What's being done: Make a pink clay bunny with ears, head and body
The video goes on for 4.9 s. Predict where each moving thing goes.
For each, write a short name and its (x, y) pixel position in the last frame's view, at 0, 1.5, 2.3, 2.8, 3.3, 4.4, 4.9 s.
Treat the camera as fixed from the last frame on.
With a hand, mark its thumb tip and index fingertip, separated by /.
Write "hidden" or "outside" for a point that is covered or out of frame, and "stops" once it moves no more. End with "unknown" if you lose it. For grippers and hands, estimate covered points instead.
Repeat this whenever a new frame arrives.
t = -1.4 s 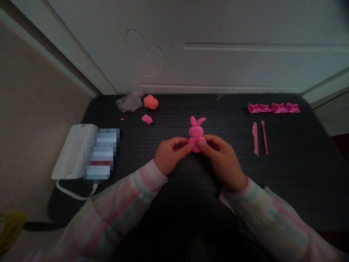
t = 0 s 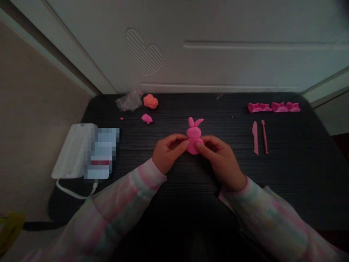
pink clay bunny: (194, 138) (192, 143) (191, 142) (192, 143) (192, 143) (186, 139) (186, 137)
left hand: (189, 144)/(191, 143) (189, 142)/(185, 139) (191, 142)/(185, 141) (191, 142)/(185, 141) (191, 143)/(185, 142) (185, 136)/(178, 137) (183, 135)/(178, 135)

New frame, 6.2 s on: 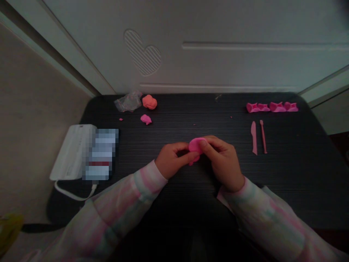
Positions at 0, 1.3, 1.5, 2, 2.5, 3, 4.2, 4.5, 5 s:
pink clay bunny: (196, 148) (188, 147) (188, 148) (185, 141) (197, 141) (193, 145) (184, 143) stops
left hand: (199, 155)/(200, 157) (191, 144)/(190, 144) (191, 144)/(190, 142) (183, 135)/(181, 133) (194, 147)/(193, 146) (194, 148)/(194, 146) (178, 141)/(175, 144) (171, 148)/(174, 147) (151, 134)/(148, 120)
right hand: (198, 142)/(193, 142) (192, 147)/(190, 148) (192, 148)/(191, 151) (189, 150)/(191, 140) (203, 139)/(209, 123) (198, 144)/(204, 126) (204, 135)/(202, 130) (194, 148)/(189, 147) (200, 139)/(197, 139)

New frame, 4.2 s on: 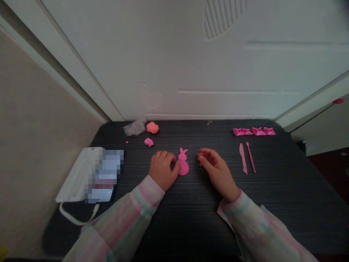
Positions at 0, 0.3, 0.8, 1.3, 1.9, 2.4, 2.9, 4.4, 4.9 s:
pink clay lump: (149, 142) (149, 142) (149, 142) (158, 151) (171, 165) (172, 171) (175, 165) (196, 158) (215, 147)
left hand: (177, 161)/(175, 164) (171, 168)/(174, 167) (153, 155)/(152, 143) unknown
right hand: (199, 156)/(198, 152) (191, 168)/(187, 167) (196, 160)/(194, 159) (200, 156)/(200, 148) (173, 175)/(167, 165) (175, 175)/(172, 175) (181, 175)/(177, 176) (195, 158)/(196, 150) (209, 145)/(210, 138)

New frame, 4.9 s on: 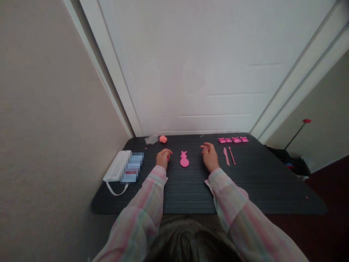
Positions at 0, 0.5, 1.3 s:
pink clay lump: (205, 148) (198, 150) (203, 151)
right hand: (200, 146)/(201, 143) (193, 151)/(194, 149) (203, 153)/(201, 151)

